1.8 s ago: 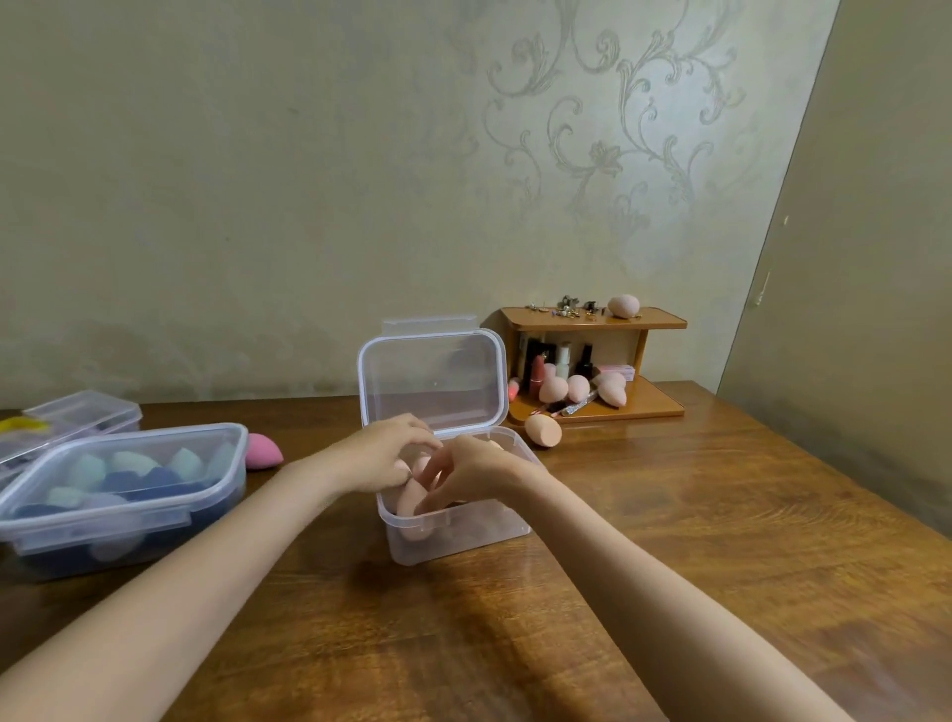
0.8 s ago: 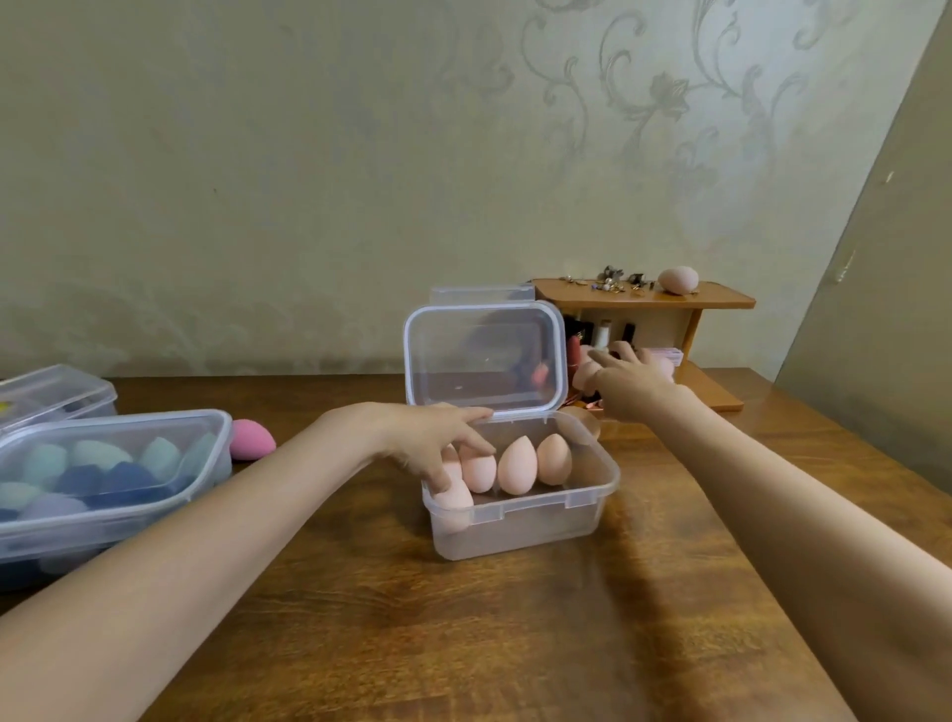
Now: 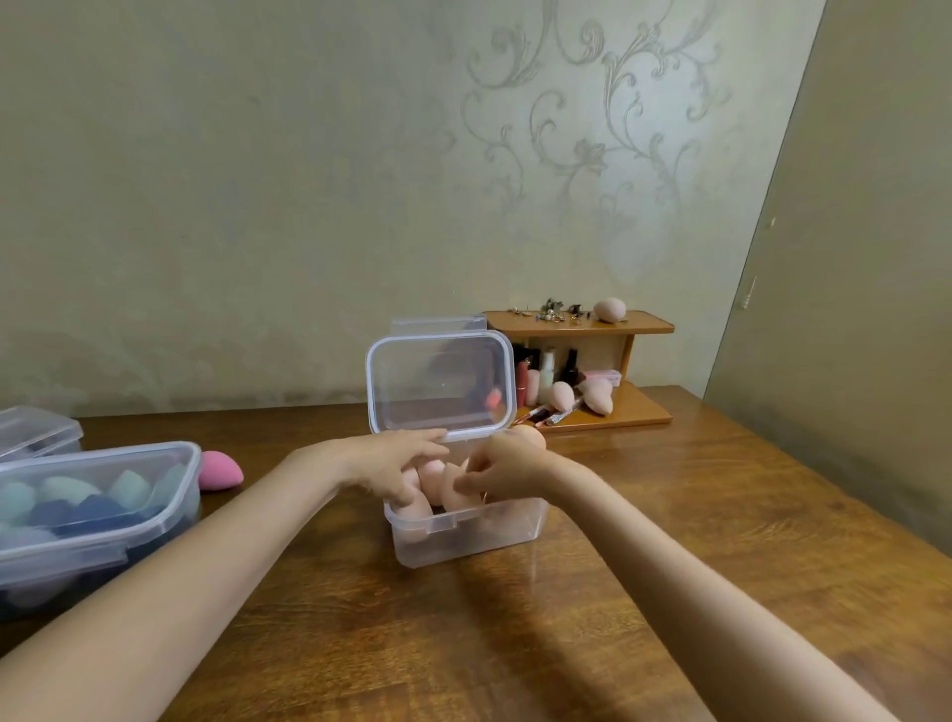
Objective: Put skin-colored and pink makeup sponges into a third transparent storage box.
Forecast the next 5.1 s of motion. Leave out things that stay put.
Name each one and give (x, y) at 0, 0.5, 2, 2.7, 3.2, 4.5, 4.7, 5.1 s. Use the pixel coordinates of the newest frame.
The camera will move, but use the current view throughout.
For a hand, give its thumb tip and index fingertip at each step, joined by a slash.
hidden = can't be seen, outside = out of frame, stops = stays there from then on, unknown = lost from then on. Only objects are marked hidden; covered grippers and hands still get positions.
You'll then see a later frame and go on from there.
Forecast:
pale pink makeup sponge: (561, 396) (561, 396) (490, 495) stops
peach makeup sponge: (598, 400) (598, 400) (598, 400) (607, 429) (524, 452) (525, 473) stops
pale pink makeup sponge: (608, 310) (608, 310) (608, 310) (608, 310) (608, 310) (602, 316) (593, 281) (481, 451)
left hand: (408, 496)/(455, 444) (445, 485)/(471, 437) (449, 486)/(489, 447) (462, 478)/(487, 479) (455, 473)/(500, 464) (460, 475)/(492, 468) (461, 476)/(502, 469) (469, 478)/(482, 442)
right hand: (449, 485)/(467, 494) (454, 474)/(460, 484) (482, 481)/(488, 472) (600, 422)/(594, 401) (527, 450)/(507, 441) (601, 312)/(604, 307) (581, 293)/(597, 276) (466, 433)/(463, 457)

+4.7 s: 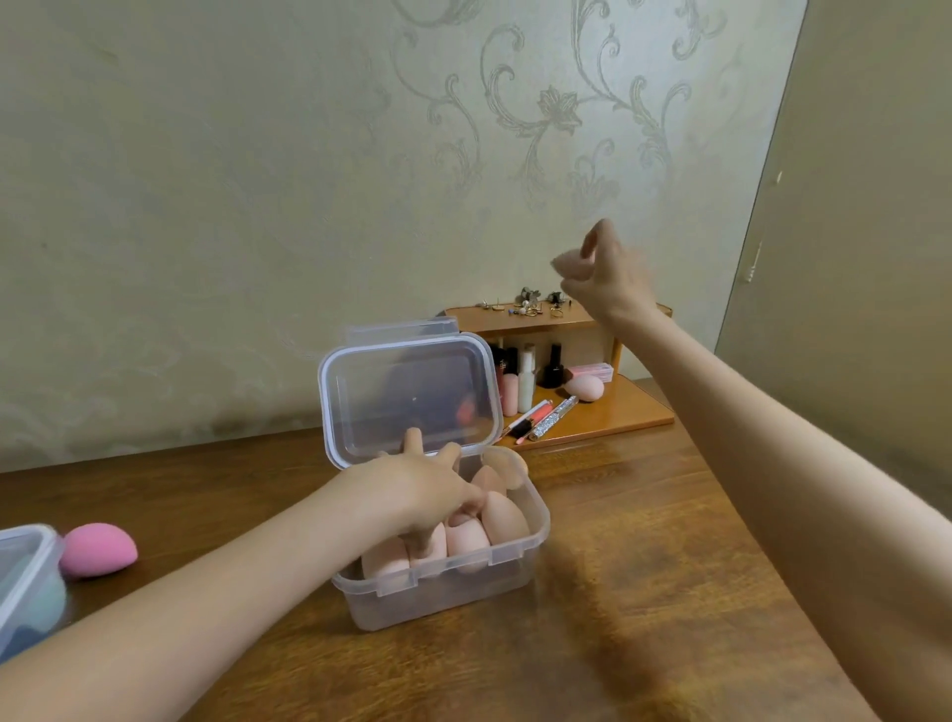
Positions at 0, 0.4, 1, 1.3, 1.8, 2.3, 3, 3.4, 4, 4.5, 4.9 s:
pale pink makeup sponge: (574, 265) (431, 521) (389, 527) (382, 530) (368, 537) (376, 545) hidden hidden hidden hidden hidden
pale pink makeup sponge: (585, 387) (585, 387) (585, 387) (585, 387) (585, 387) (586, 396) (488, 425) (425, 543) (408, 540) (387, 558) (387, 558)
tan flat-cut makeup sponge: (504, 467) (504, 467) (504, 467) (504, 467) (504, 467) (504, 467) (504, 467) (504, 467) (504, 467) (504, 467) (521, 387)
left hand: (424, 528)/(477, 510) (431, 534)/(447, 482) (368, 524)/(383, 515) (358, 535)/(382, 514) (392, 543)/(406, 507) (404, 527)/(445, 501) (394, 544)/(423, 511) (376, 541)/(421, 539) (385, 540)/(398, 532) (358, 565)/(404, 527) (353, 576)/(399, 531)
right hand: (560, 282)/(578, 258) (406, 500)/(412, 522) (381, 537)/(394, 539) (381, 552)/(395, 536) (378, 544)/(401, 539) (565, 385)/(567, 383) (479, 444)/(480, 434) (421, 524)/(418, 533) (393, 543)/(406, 534) (499, 436)/(516, 432) (500, 392)/(524, 373)

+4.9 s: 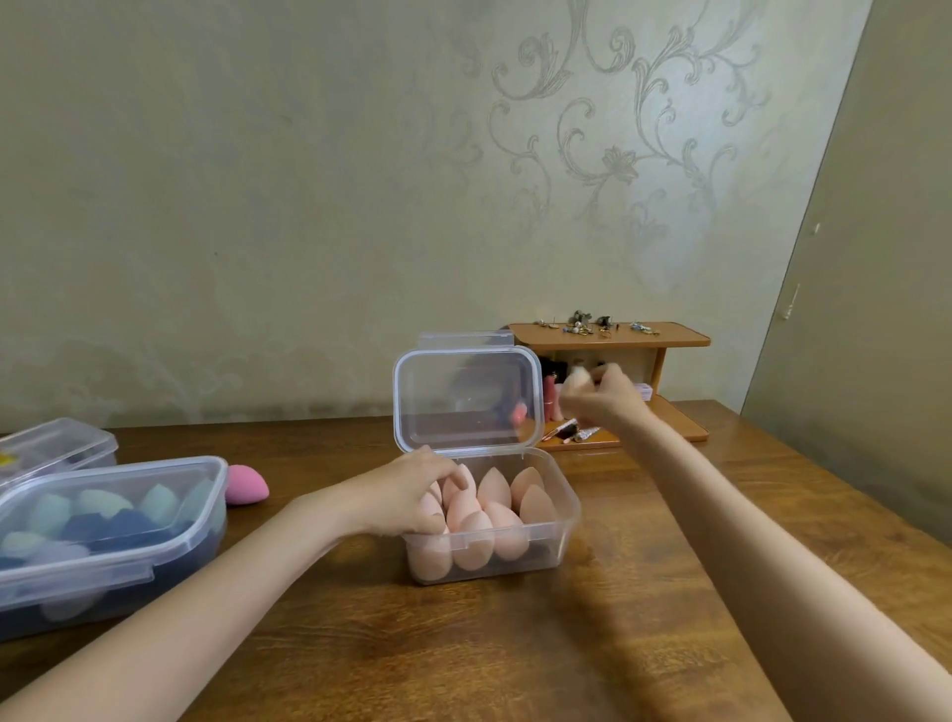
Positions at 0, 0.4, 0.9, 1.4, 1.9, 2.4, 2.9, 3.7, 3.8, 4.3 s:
hot pink makeup sponge: (244, 485) (244, 485) (244, 485) (244, 485) (244, 485) (244, 485) (244, 485) (477, 432) (506, 464) (497, 507)
tan flat-cut makeup sponge: (577, 390) (523, 489) (503, 509) (494, 524) (504, 533) (461, 536) stops
left hand: (441, 519)/(475, 491) (492, 519)/(507, 510) (476, 511)/(475, 519) (476, 510)/(478, 518) (472, 511)/(474, 511) (457, 512)/(461, 492) (250, 490)/(269, 488) (422, 477)/(441, 473) (452, 485)/(468, 479) (465, 508)/(467, 503)
right hand: (558, 393)/(577, 381) (502, 477)/(501, 489) (477, 499)/(483, 513) (481, 515)/(493, 515) (499, 521)/(494, 508) (511, 459)/(500, 460) (274, 446)/(252, 451) (473, 449)/(475, 449) (506, 475)/(502, 477) (484, 508)/(482, 512)

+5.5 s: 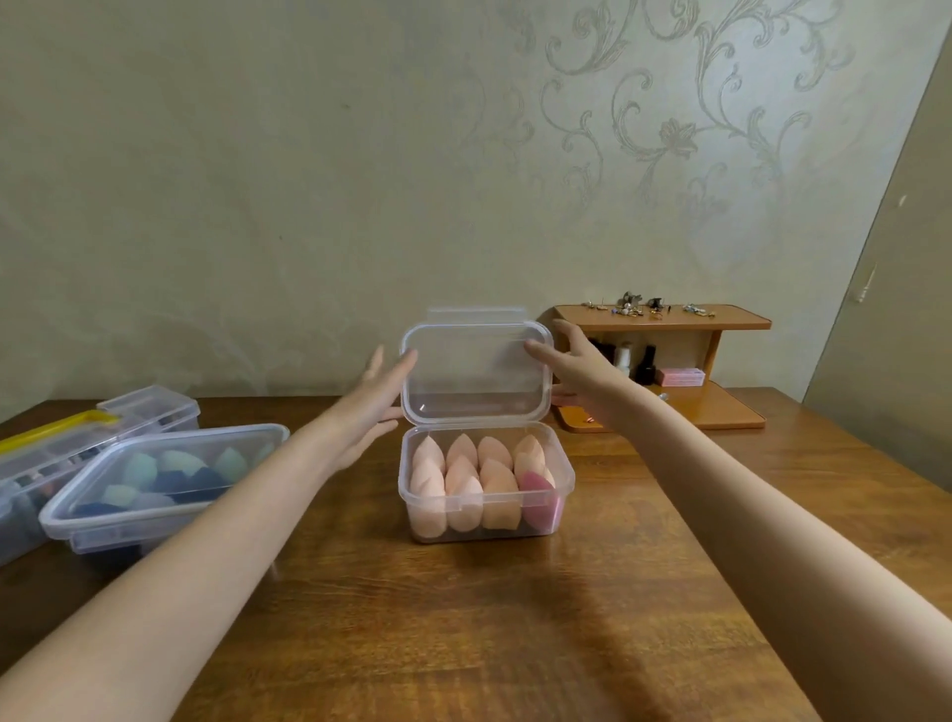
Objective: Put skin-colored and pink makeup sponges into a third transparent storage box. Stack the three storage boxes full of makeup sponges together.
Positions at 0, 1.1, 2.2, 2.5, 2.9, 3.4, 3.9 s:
clear storage box with hinged lid: (485, 488) (398, 403) (46, 312) (50, 333) (140, 322) (436, 301) (509, 292)
clear box of blue and green sponges: (161, 488) (161, 488) (59, 402) (67, 409) (147, 397) (433, 362) (505, 347)
clear box with yellow handle: (62, 454) (62, 454) (62, 454) (62, 454) (117, 465) (408, 414) (482, 391)
hot pink makeup sponge: (538, 502) (469, 393) (143, 322) (143, 332) (217, 329) (487, 319) (554, 310)
pale pink makeup sponge: (427, 509) hidden outside outside (63, 359) (386, 322) (466, 309)
pale pink makeup sponge: (464, 503) hidden (7, 336) (37, 352) (117, 344) (417, 320) (493, 307)
tan flat-cut makeup sponge: (501, 499) hidden (84, 330) (99, 341) (173, 336) (453, 319) (523, 310)
left hand: (418, 350)/(389, 342) (348, 407)/(345, 376) outside outside (83, 444)/(48, 433) (385, 397)/(360, 356) (453, 377)/(440, 342)
right hand: (524, 339)/(541, 330) (419, 425)/(439, 372) (142, 272)/(116, 318) (200, 319)/(197, 341) (226, 354)/(232, 377) (470, 371)/(495, 365) (549, 350)/(559, 351)

